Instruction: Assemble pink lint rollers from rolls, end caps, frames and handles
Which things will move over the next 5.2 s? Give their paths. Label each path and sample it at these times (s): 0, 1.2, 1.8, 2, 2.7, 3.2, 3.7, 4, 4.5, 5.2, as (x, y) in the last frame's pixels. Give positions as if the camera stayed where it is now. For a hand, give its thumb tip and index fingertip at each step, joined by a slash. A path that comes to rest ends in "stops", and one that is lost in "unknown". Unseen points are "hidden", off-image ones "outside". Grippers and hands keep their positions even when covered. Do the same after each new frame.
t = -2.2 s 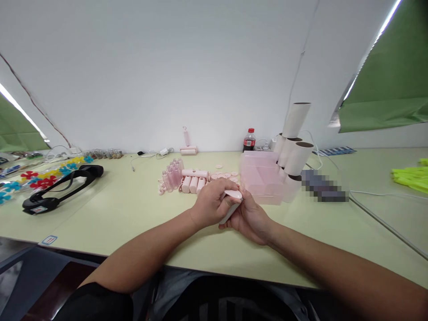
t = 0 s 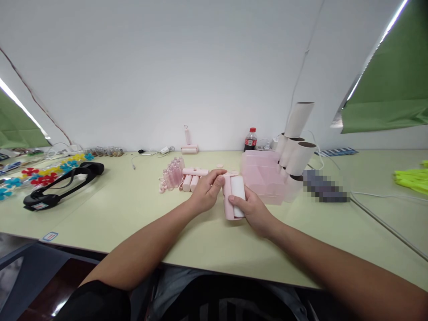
white lint roll: (238, 194) (236, 194) (245, 192) (246, 190) (245, 191) (241, 192) (239, 195) (239, 196) (251, 189) (279, 202)
pink roller frame: (229, 196) (227, 197) (234, 195) (236, 192) (234, 194) (231, 195) (229, 197) (229, 198) (236, 199) (262, 205)
clear pink handle: hidden (170, 174) (205, 185) (214, 186) (218, 195) (216, 195) (216, 198) (216, 198) (222, 195) (240, 202)
left hand: (224, 176)/(227, 173) (168, 177)/(162, 178) (209, 183)/(203, 183) (218, 192)/(216, 189) (225, 202)/(225, 194) (220, 201)/(221, 196) (221, 202)/(219, 199) (222, 204)/(219, 201) (231, 201)/(222, 190) (162, 185)/(157, 181)
right hand: (227, 195)/(226, 187) (227, 197)/(227, 188) (235, 192)/(232, 188) (238, 189)/(233, 187) (235, 191)/(230, 185) (231, 193)/(230, 183) (228, 196)/(229, 185) (227, 197)/(228, 187) (230, 211)/(223, 214) (225, 203)/(225, 203)

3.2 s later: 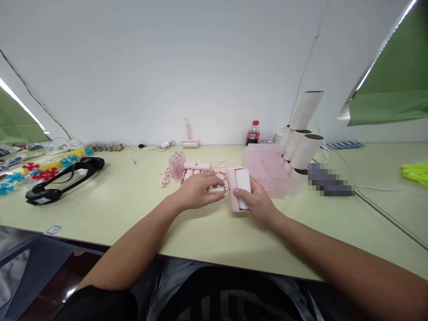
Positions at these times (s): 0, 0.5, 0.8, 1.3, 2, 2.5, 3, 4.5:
white lint roll: (243, 186) (241, 189) (241, 190) (254, 183) (283, 196) (285, 182) (290, 183) (301, 191)
pink roller frame: (233, 189) (231, 191) (231, 192) (239, 193) (266, 199) (271, 189) (276, 187) (282, 196)
clear pink handle: (218, 189) (218, 192) (218, 192) (224, 190) (242, 196) (245, 193) (248, 190) (252, 199)
small pink handle plug: hidden hidden hidden hidden (163, 180) (167, 170) (225, 195) (229, 203)
left hand: (222, 195)/(223, 190) (223, 196)/(221, 193) (224, 198)/(221, 195) (234, 195)/(224, 184) (163, 180)/(158, 176) (169, 174)/(165, 171) (228, 200)/(227, 195) (231, 202)/(223, 213)
right hand: (233, 187)/(233, 177) (230, 190)/(231, 179) (229, 191)/(230, 181) (233, 205)/(225, 208) (227, 197)/(227, 197) (233, 192)/(233, 195) (239, 187)/(235, 192) (237, 199)/(231, 201)

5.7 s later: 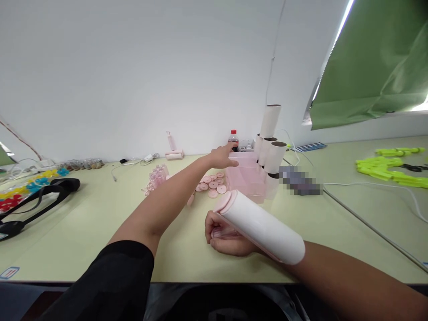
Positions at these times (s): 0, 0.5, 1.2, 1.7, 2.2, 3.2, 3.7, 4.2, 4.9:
white lint roll: hidden (258, 229) (219, 184) (219, 179) (216, 178) (211, 181) (217, 173) (226, 167) (232, 149)
pink roller frame: hidden (237, 229) (219, 196) (219, 190) (216, 188) (212, 193) (219, 184) (225, 178) (230, 160)
clear pink handle: hidden (222, 229) (218, 212) (217, 208) (215, 205) (214, 208) (217, 203) (222, 198) (224, 185)
small pink handle plug: hidden hidden (213, 230) (216, 230) (218, 230) (219, 231) (219, 232) (221, 225) (218, 207)
translucent pink roller cover: (239, 159) (239, 155) (208, 154) (217, 168) (215, 168) (210, 179) (216, 171) (227, 165) (232, 147)
left hand: (238, 165)/(237, 145) (235, 160)/(236, 146) (200, 155)/(199, 147) (208, 166)/(205, 158) (208, 167)/(205, 160) (196, 186)/(208, 169) (214, 177)/(216, 157) (214, 243)/(222, 240) (224, 227)/(233, 230)

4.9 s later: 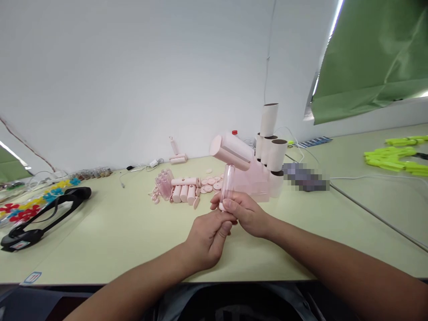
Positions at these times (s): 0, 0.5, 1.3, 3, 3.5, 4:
white lint roll: (233, 149) (192, 125) (176, 158) stops
pink roller frame: (231, 160) (193, 131) (179, 162) (184, 162) hidden hidden
clear pink handle: (227, 185) (185, 146) (172, 148) stops
translucent pink roller cover: (233, 147) (192, 124) (176, 157) stops
left hand: (230, 225)/(238, 228) (182, 162)/(180, 158) (167, 140)/(166, 139) (186, 158)/(182, 158) unknown
right hand: (222, 201)/(213, 205) (218, 206)/(206, 205) (210, 219)/(203, 213) (207, 230)/(199, 219) stops

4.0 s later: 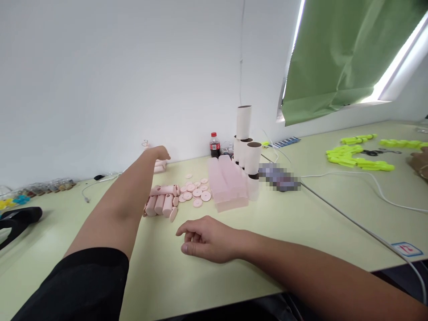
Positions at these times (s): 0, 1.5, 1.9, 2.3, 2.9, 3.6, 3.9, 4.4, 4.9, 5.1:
white lint roll: (243, 122) (227, 176) (225, 180) (222, 183) (210, 195) (202, 207) (204, 207) (206, 206) stops
round pink end cap: hidden hidden hidden hidden (181, 191) (185, 194) (187, 195) (194, 195) (196, 192) (196, 192)
left hand: (173, 158)/(171, 154) (211, 213)/(209, 198) (215, 218)/(214, 208) (210, 206)/(215, 196) (184, 186)/(183, 184) (187, 195)/(188, 194) (189, 196)/(196, 188) (188, 200)/(199, 189) (191, 200)/(200, 188) (192, 202)/(201, 187)
right hand: (183, 253)/(175, 237) (217, 183)/(217, 174) (215, 186)/(216, 180) (211, 189)/(214, 183) (198, 206)/(200, 194) (196, 219)/(190, 202) (196, 218)/(192, 202) (196, 215)/(193, 202) (195, 212)/(193, 201) (194, 212)/(194, 202)

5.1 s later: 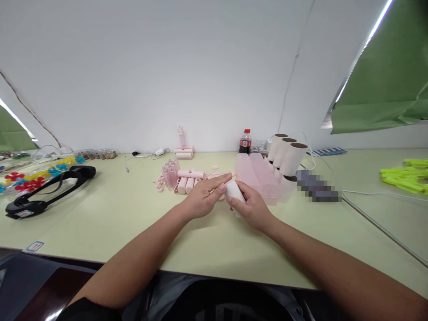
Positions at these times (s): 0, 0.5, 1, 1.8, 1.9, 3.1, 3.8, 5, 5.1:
white lint roll: (235, 193) (242, 188) (243, 187) (234, 184) (235, 181) (233, 178) (229, 181) (230, 193) (230, 193)
round pink end cap: (229, 179) (240, 171) (242, 169) (256, 182) (256, 180) (252, 182) (243, 187) (232, 200) (232, 200)
left hand: (226, 187)/(234, 176) (223, 200)/(225, 191) (226, 191)/(228, 190) (214, 175)/(219, 176) (212, 172)/(217, 175) (213, 172)/(215, 169) (210, 169)/(215, 184) (192, 178)/(189, 178) (192, 177)/(189, 176)
right hand: (225, 196)/(223, 189) (235, 188)/(235, 177) (237, 186)/(243, 168) (247, 179)/(259, 190) (247, 178)/(259, 192) (247, 176)/(252, 190) (246, 183)/(249, 187) (232, 201)/(230, 182) (233, 201)/(230, 182)

